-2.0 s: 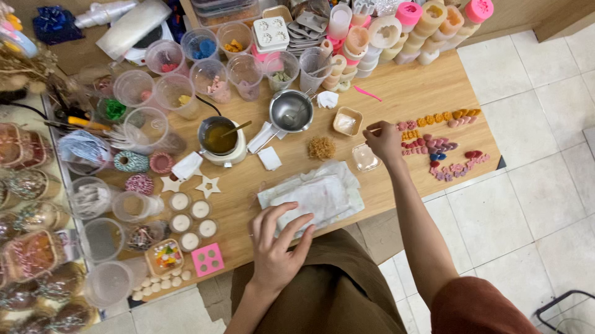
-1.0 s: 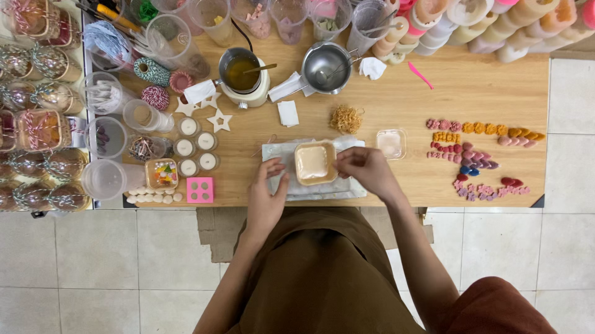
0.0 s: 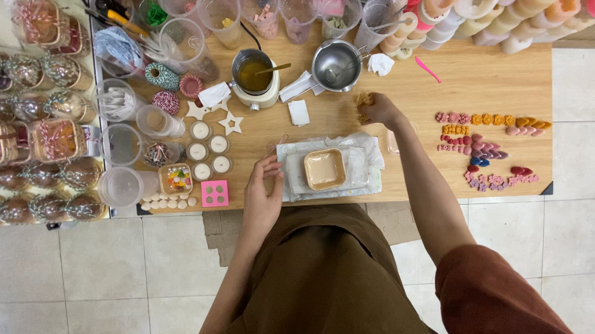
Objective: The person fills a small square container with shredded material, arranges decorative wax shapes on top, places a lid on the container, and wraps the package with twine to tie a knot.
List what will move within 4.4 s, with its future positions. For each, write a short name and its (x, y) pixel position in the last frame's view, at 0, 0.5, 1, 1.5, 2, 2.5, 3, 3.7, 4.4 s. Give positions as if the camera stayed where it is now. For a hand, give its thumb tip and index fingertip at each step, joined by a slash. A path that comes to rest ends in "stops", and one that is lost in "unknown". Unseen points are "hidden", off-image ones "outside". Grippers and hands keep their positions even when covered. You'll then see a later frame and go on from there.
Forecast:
clump of tan shredded material: (363, 107) (306, 158) (296, 164) (285, 171) (280, 171) hidden hidden (269, 162) (298, 167)
left hand: (282, 174)/(275, 159) (302, 123)/(322, 113) (282, 135)/(323, 136) (275, 139)/(318, 137) (285, 142)/(318, 137) (251, 155)/(271, 118) (266, 159)/(309, 159) (266, 129)/(298, 125) (297, 166)/(299, 150)
right hand: (356, 103)/(358, 95) (300, 172)/(303, 134) (310, 164)/(305, 123) (302, 160)/(297, 125) (282, 161)/(285, 127) (245, 179)/(241, 151) (221, 180)/(218, 174) (287, 172)/(292, 147) (313, 176)/(321, 152)

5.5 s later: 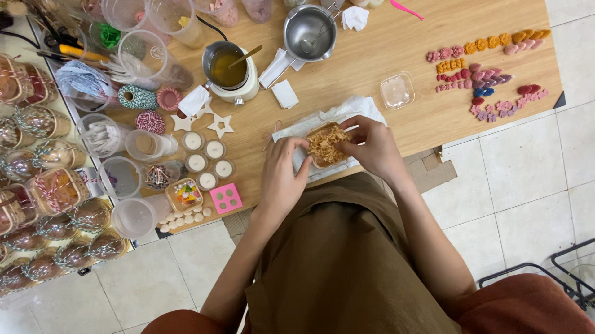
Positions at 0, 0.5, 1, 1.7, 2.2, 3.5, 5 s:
small square tan container: (327, 146) (328, 145) (327, 144) (318, 147) (313, 146) (297, 165) (321, 135)
clump of tan shredded material: (327, 146) (329, 145) (326, 143) (319, 146) (313, 145) (293, 163) (315, 137)
left hand: (311, 158)/(303, 144) (323, 172)/(320, 149) (324, 175)/(320, 154) (316, 176)/(314, 154) (312, 175)/(311, 156) (304, 190)/(275, 144) (331, 163)/(313, 102)
right hand: (339, 145)/(344, 129) (349, 137)/(349, 123) (339, 146)/(333, 132) (330, 147)/(322, 132) (322, 151)/(318, 139) (307, 164)/(305, 146) (490, 133)/(492, 130)

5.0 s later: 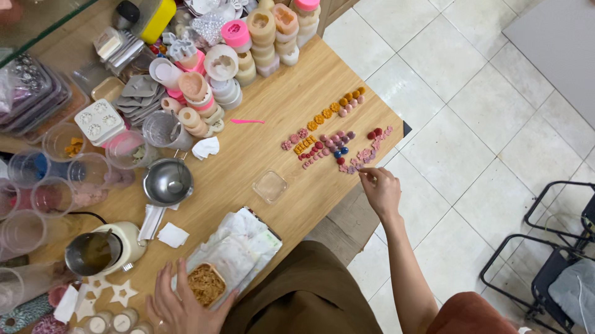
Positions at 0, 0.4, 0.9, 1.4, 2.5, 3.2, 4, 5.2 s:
small square tan container: (205, 284) (202, 296) (224, 284) (318, 192) (317, 184) (316, 186) (312, 186) (315, 180)
clump of tan shredded material: (205, 284) (199, 298) (222, 287) (321, 190) (319, 183) (319, 190) (316, 190) (320, 180)
small round orange wax shape: (343, 102) (343, 102) (343, 102) (343, 102) (332, 138) (316, 183) (313, 185) (314, 180)
left hand: (235, 291)/(184, 260) (210, 324)/(162, 291) (233, 304)/(197, 278) (332, 207)/(304, 189) (331, 196)/(297, 189) (330, 196)/(303, 185) (322, 195)/(294, 184) (324, 196)/(293, 191)
right hand: (362, 175)/(362, 171) (343, 211)/(344, 203) (358, 192)/(360, 184) (356, 127)/(353, 114) (329, 142)/(328, 133) (318, 187)/(314, 177) (315, 185)/(312, 179) (343, 105)/(347, 96)

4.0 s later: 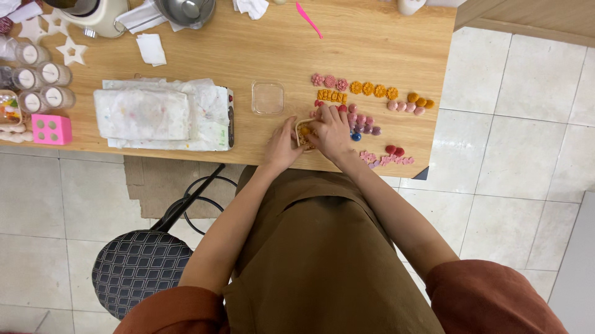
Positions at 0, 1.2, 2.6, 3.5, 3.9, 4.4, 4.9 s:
small square tan container: (307, 134) (319, 135) stops
clump of tan shredded material: (305, 138) (319, 138) stops
small round orange wax shape: (413, 97) (417, 96) (326, 127) stops
small round orange wax shape: (421, 101) (421, 101) (421, 101) (424, 97) (396, 95) (312, 138) hidden
left hand: (304, 148)/(294, 114) (306, 151)/(287, 119) (306, 142)/(308, 117) (307, 144)/(307, 124) stops
right hand: (308, 134)/(311, 127) (411, 101)/(424, 96) (350, 114)/(357, 103) (421, 106)/(424, 95) (395, 97)/(397, 88) (314, 145)/(313, 134) (312, 148)/(311, 140)

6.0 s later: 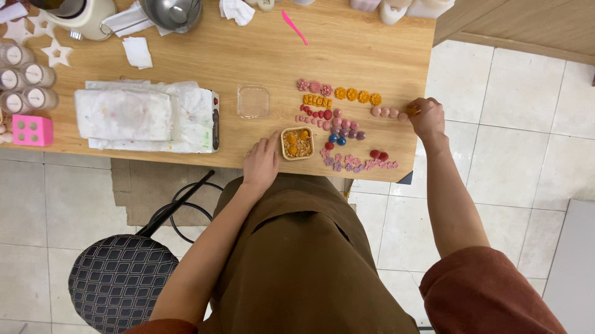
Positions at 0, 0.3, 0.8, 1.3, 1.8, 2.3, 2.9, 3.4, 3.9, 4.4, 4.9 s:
small round orange wax shape: (412, 110) (383, 115) (304, 152) (305, 155) (304, 157) hidden hidden hidden hidden hidden hidden
left hand: (275, 154)/(275, 131) (274, 151)/(273, 127) (290, 157)/(291, 135) (292, 160)/(294, 139) (290, 161)/(294, 138) (302, 167)/(310, 148) (300, 173)/(309, 156) stops
right hand: (413, 113)/(411, 104) (382, 117)/(382, 109) (305, 158)/(306, 148) (308, 159)/(308, 153) (310, 153)/(314, 145) (317, 146)/(320, 140) (312, 150)/(313, 147) (320, 151)/(320, 144) (320, 155)/(313, 150) stops

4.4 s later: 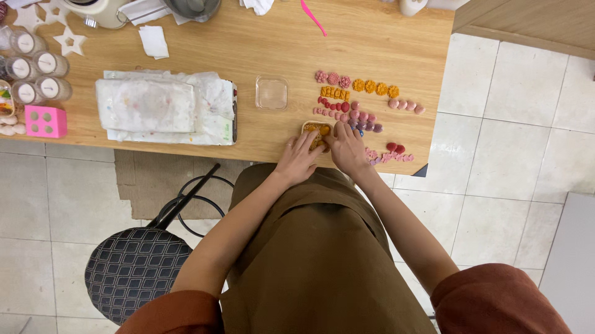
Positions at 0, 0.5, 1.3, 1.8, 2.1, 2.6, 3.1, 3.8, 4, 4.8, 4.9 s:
small square tan container: (317, 136) (317, 136) (317, 140) (310, 142) (239, 137) (57, 102) (35, 90) (51, 101) stops
clump of tan shredded material: (318, 137) (318, 137) (317, 140) (310, 143) (233, 139) (42, 102) (26, 89) (51, 101) stops
small round orange wax shape: hidden hidden (311, 133) (305, 132) (249, 118) (121, 96) (109, 93) (122, 93) (122, 93) hidden hidden
small round orange wax shape: (324, 131) (324, 131) (323, 135) (316, 135) (254, 125) (100, 93) (97, 86) (119, 89) (119, 89) hidden hidden
small round orange wax shape: hidden hidden (310, 145) (303, 146) (248, 138) (119, 116) (103, 111) (121, 110) (121, 110) hidden hidden
small round orange wax shape: hidden hidden (321, 148) (317, 150) (266, 140) (135, 116) (121, 111) (124, 108) (124, 108) hidden hidden
left hand: (314, 167)/(322, 146) (313, 168)/(322, 146) (304, 151)/(295, 133) (297, 149)/(293, 137) (236, 136)/(231, 122) (111, 117)/(102, 99) (94, 104)/(88, 87) (120, 111)/(123, 110) (112, 108)/(112, 105) (130, 111)/(114, 96) (103, 110)/(90, 98)
right hand: (332, 144)/(327, 140) (332, 145)/(327, 139) (322, 160)/(324, 117) (317, 162)/(315, 116) (269, 158)/(256, 100) (139, 133)/(106, 66) (127, 97)/(123, 82) (133, 95)/(123, 84) (127, 91)/(117, 80) (88, 89)/(72, 71) (61, 78)/(38, 55)

